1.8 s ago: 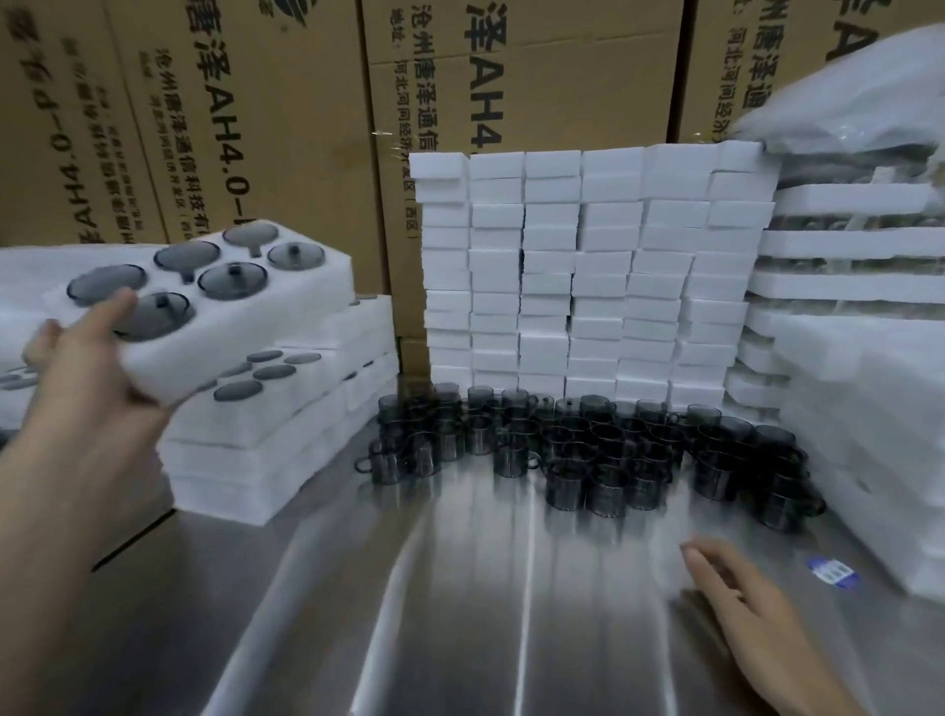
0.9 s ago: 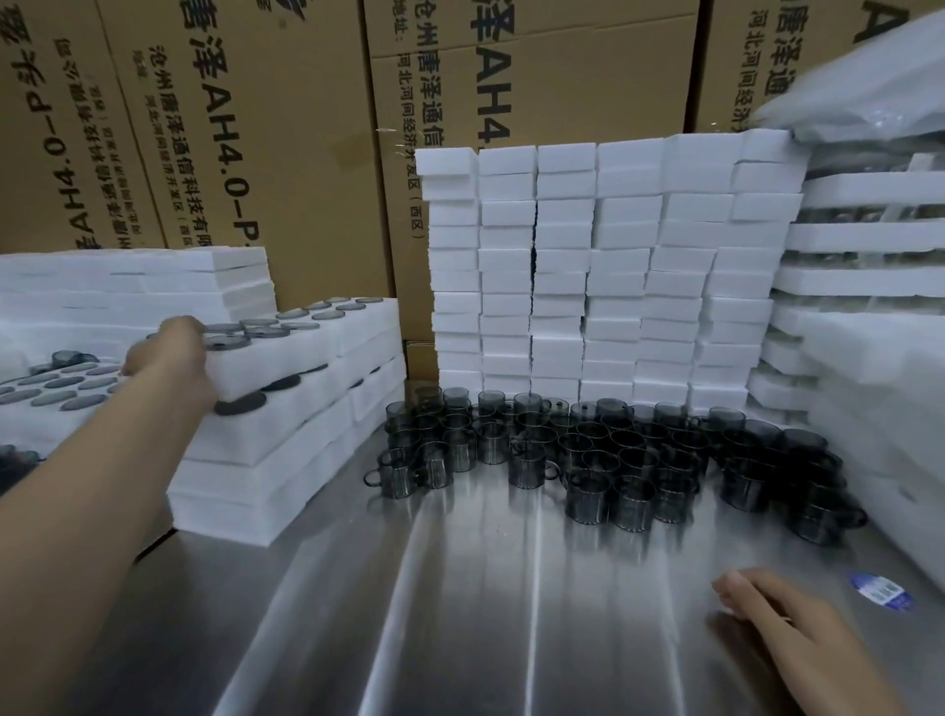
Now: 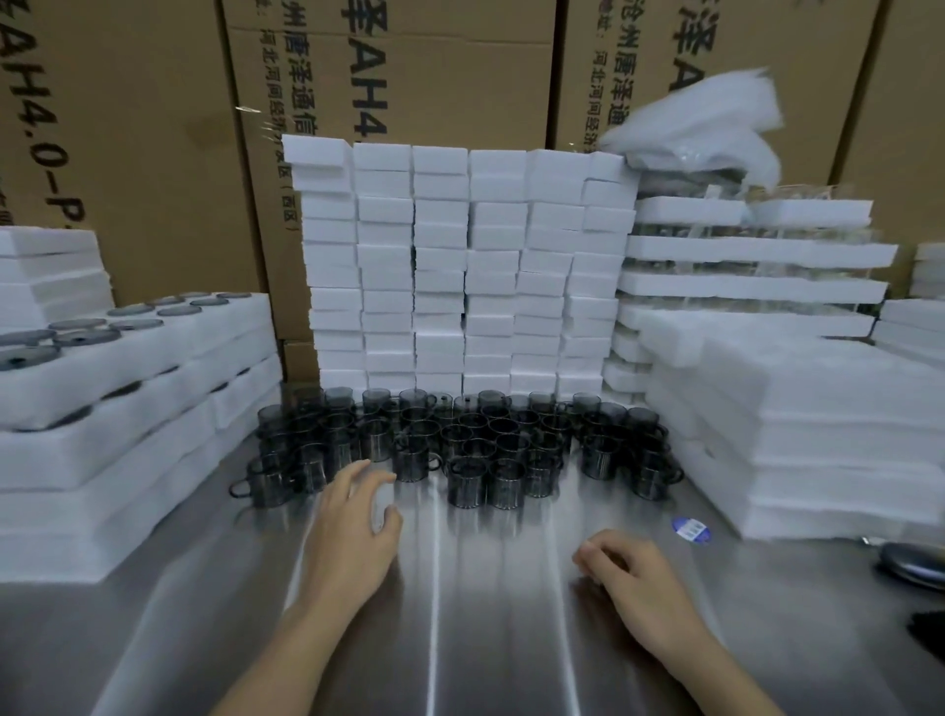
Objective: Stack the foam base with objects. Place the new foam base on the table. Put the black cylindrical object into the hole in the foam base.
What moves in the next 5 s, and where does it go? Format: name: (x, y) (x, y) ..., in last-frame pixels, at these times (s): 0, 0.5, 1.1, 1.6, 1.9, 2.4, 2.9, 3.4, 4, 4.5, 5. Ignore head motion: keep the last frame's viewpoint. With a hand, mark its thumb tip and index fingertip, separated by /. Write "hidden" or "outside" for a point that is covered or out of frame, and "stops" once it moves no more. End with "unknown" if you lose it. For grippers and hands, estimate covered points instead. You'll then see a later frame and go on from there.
white six-hole foam tray: (812, 376) (812, 376) (722, 408) (518, 582) (544, 576) (511, 577) stops
smoky black glass mug: (313, 466) (313, 466) (313, 466) (313, 466) (313, 466) (313, 466) (322, 470) (475, 465) (520, 508) (524, 482) (514, 492)
left hand: (389, 509)/(393, 479) (394, 517)/(401, 495) (396, 507)/(404, 495) (417, 497)/(423, 498) (436, 499)/(433, 522) (412, 470)/(416, 485) (340, 476)/(327, 459) (478, 491)/(481, 468) (515, 531)/(523, 477) (507, 510)/(482, 466) (515, 528)/(509, 454)
right hand: (579, 550)/(582, 576) (747, 387)/(806, 326) (613, 428)/(641, 421) (612, 450)/(606, 471) (601, 482)/(607, 534) (590, 519)/(598, 528) (587, 517)/(606, 535) (599, 465)/(587, 451) (537, 531)/(528, 471) (546, 518)/(544, 467) (534, 545)/(536, 481)

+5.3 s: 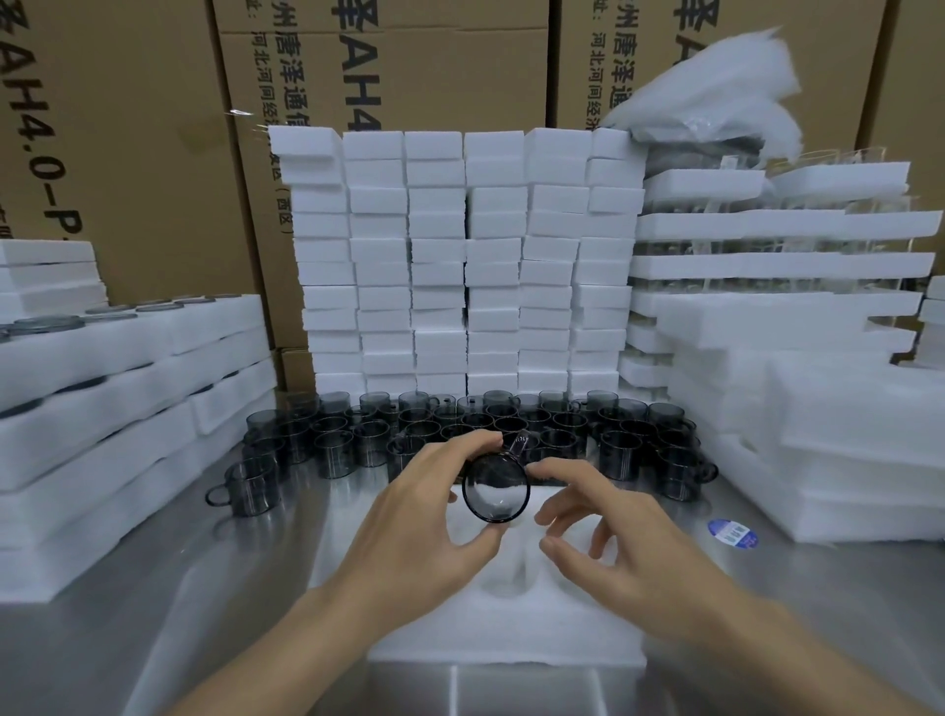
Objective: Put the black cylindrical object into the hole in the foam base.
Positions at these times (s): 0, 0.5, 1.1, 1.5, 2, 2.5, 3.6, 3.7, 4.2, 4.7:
smoky black glass mug: (496, 484) (513, 499) (512, 479) (515, 480) (523, 500) (522, 470) (524, 470) (535, 480) stops
left hand: (497, 526)/(501, 439) (493, 531)/(517, 456) (496, 514)/(507, 435) (503, 518)/(511, 436) (518, 535)/(512, 451) (481, 445)/(515, 441) (524, 507)/(518, 432) (530, 515)/(527, 437) (513, 509)/(515, 437) (534, 516)/(525, 434)
right hand: (546, 546)/(526, 474) (538, 539)/(529, 450) (548, 528)/(539, 445) (556, 518)/(543, 448) (573, 502)/(553, 457) (573, 484)/(553, 484) (550, 512)/(559, 426) (536, 520)/(542, 449) (558, 510)/(558, 426) (539, 524)/(565, 414)

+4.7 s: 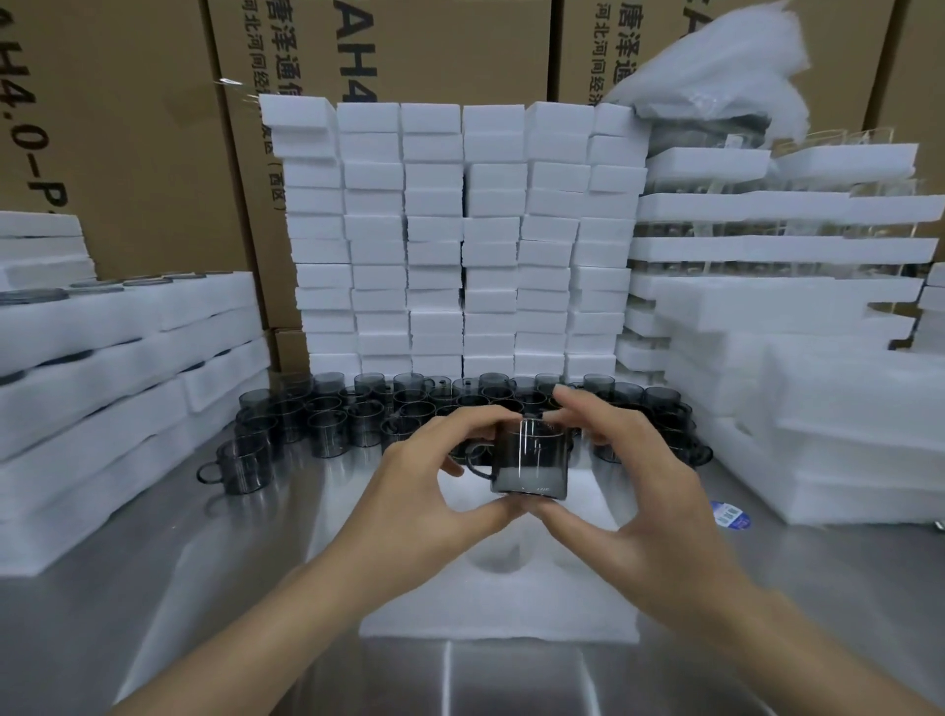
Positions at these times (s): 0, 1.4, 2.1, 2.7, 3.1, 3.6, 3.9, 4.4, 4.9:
smoky black glass mug: (530, 458) (546, 454) (584, 531) (580, 533) (575, 543) stops
white six-hole foam tray: (856, 391) (856, 391) (856, 391) (856, 391) (856, 391) (856, 391) (856, 391) (861, 355) (823, 367)
left hand: (528, 493)/(520, 411) (506, 510)/(505, 447) (487, 516)/(495, 496) (487, 513)/(497, 496) (489, 514)/(498, 498) (495, 515)/(504, 500) stops
right hand: (533, 501)/(562, 390) (560, 468)/(565, 465) (563, 530)/(572, 499) (555, 548)/(515, 484) (539, 563)/(511, 470) (562, 478)/(549, 411) (725, 384)/(777, 303) (767, 384)/(788, 347) (756, 389)/(754, 366)

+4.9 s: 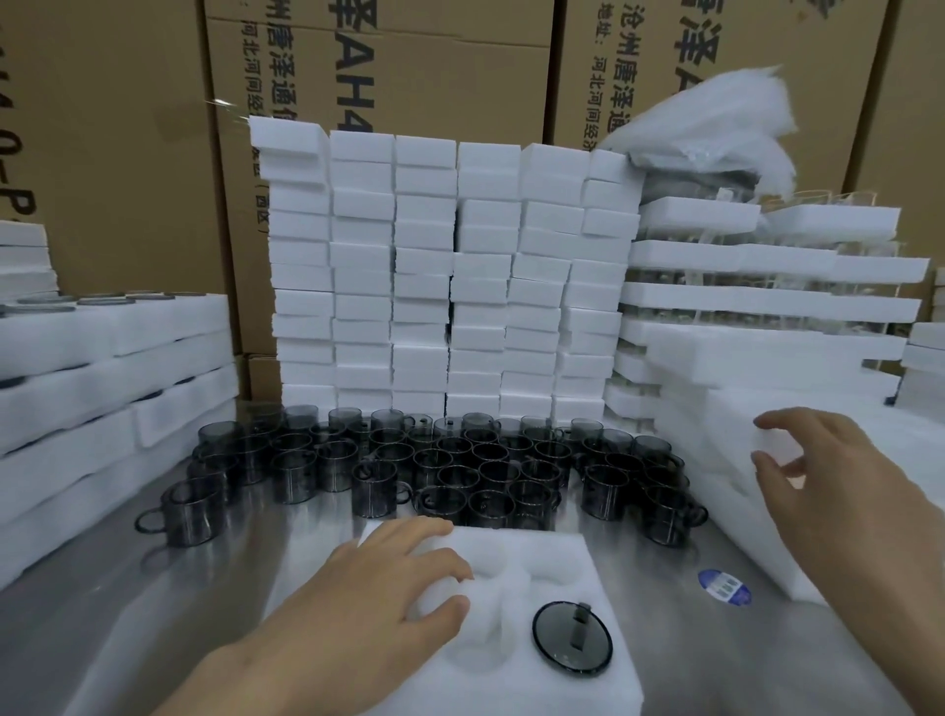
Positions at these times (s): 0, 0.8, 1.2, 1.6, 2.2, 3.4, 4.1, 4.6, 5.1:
smoky black glass mug: hidden (643, 491) (523, 527) (514, 524) (500, 498) (499, 516) (569, 536) (545, 557) (530, 543)
white six-hole foam tray: (834, 435) (817, 452) stops
left hand: (478, 593)/(489, 569) (478, 576)/(486, 529) (533, 591)/(512, 487) (520, 573)/(476, 484) (507, 544)/(481, 456) (456, 483)/(503, 589) (493, 548)/(500, 511) (504, 554)/(525, 560) (482, 501)/(516, 517)
right hand: (759, 452)/(757, 427) (618, 508)/(600, 468) (557, 571)/(513, 556) (536, 568)/(532, 477) (539, 566)/(536, 455) (537, 550)/(535, 490) (534, 573)/(572, 501) (514, 597)/(538, 494) (550, 596)/(534, 498)

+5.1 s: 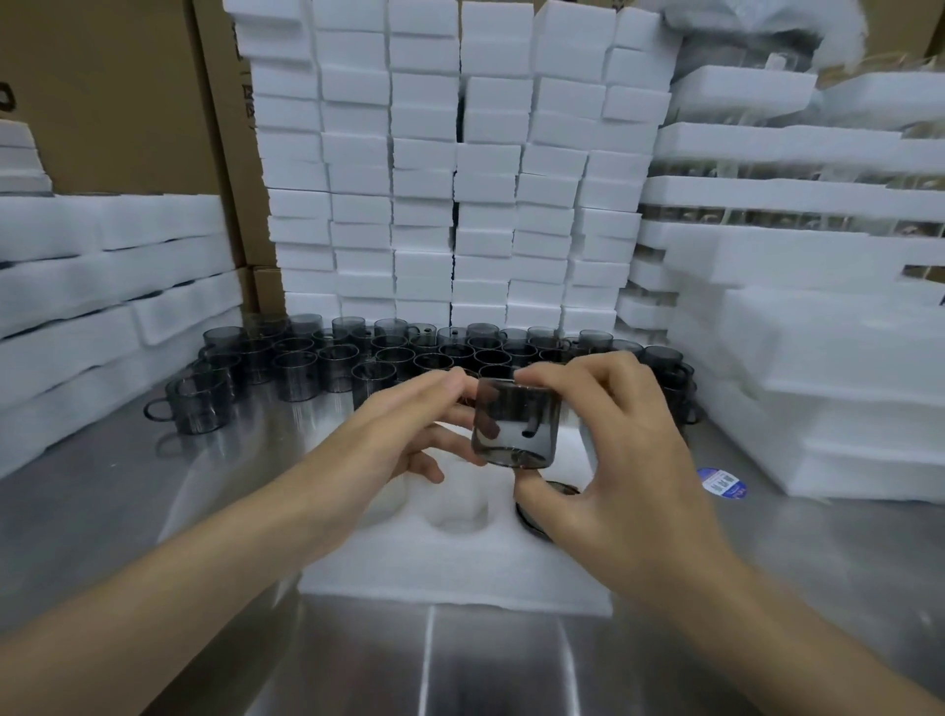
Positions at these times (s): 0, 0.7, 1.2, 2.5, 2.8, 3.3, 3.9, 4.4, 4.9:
smoky black glass mug: (515, 422) (486, 437) (482, 443) (461, 415) (480, 440) (483, 477) (473, 493) (462, 507) (461, 507)
left hand: (467, 380)/(505, 400) (507, 436)/(497, 410) (497, 443)/(489, 426) (463, 380)/(471, 414) (488, 395)/(490, 431) (516, 488)/(496, 440) (491, 523)/(513, 466) (508, 510)/(532, 440) (508, 517)/(522, 439)
right hand: (534, 471)/(521, 377) (507, 482)/(520, 470) (513, 486)/(524, 468) (515, 459)/(491, 460) (548, 453)/(504, 463) (531, 460)/(506, 459) (521, 468)/(498, 466) (511, 467)/(491, 473) (519, 460)/(507, 446)

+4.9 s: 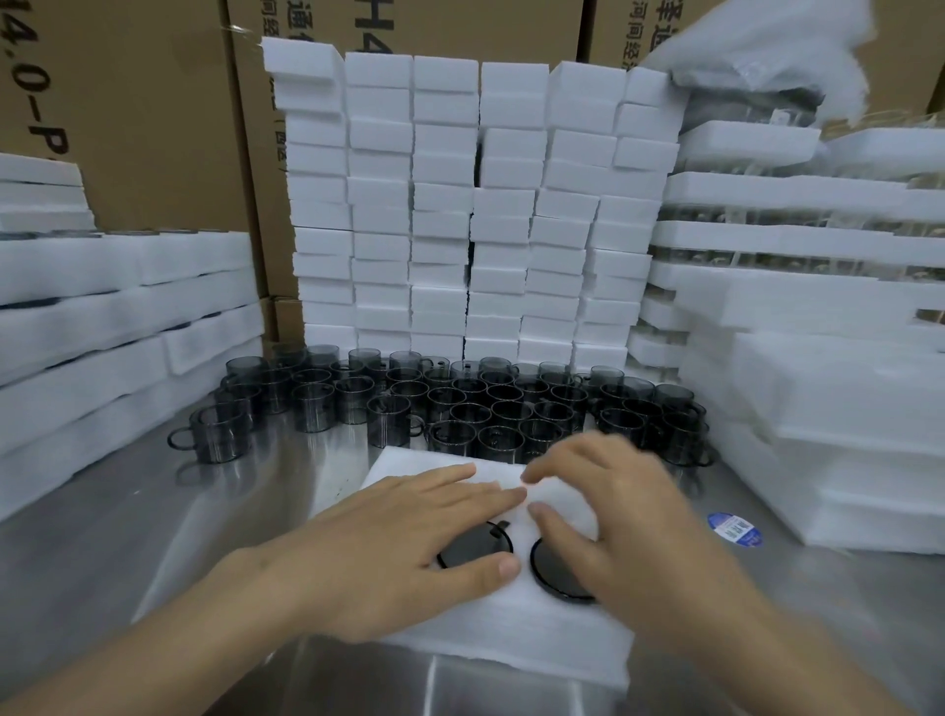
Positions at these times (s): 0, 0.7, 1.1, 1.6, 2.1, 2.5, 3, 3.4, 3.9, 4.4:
white six-hole foam tray: (848, 388) (849, 383) (808, 307) (542, 431) (562, 408) (518, 422) (527, 423) (538, 427) stops
left hand: (521, 562)/(535, 480) (521, 562)/(535, 480) (521, 559)/(532, 480) (513, 548)/(538, 481) (435, 393)/(458, 411) (424, 386)/(447, 410) (444, 411)/(444, 377) (447, 423)/(454, 382) stops
right hand: (531, 502)/(520, 488) (760, 421)/(792, 383) (720, 362)/(770, 324) (500, 531)/(521, 464) (531, 489)/(526, 442) (552, 461)/(557, 415) (548, 475)/(544, 438) (548, 481)/(539, 462) stops

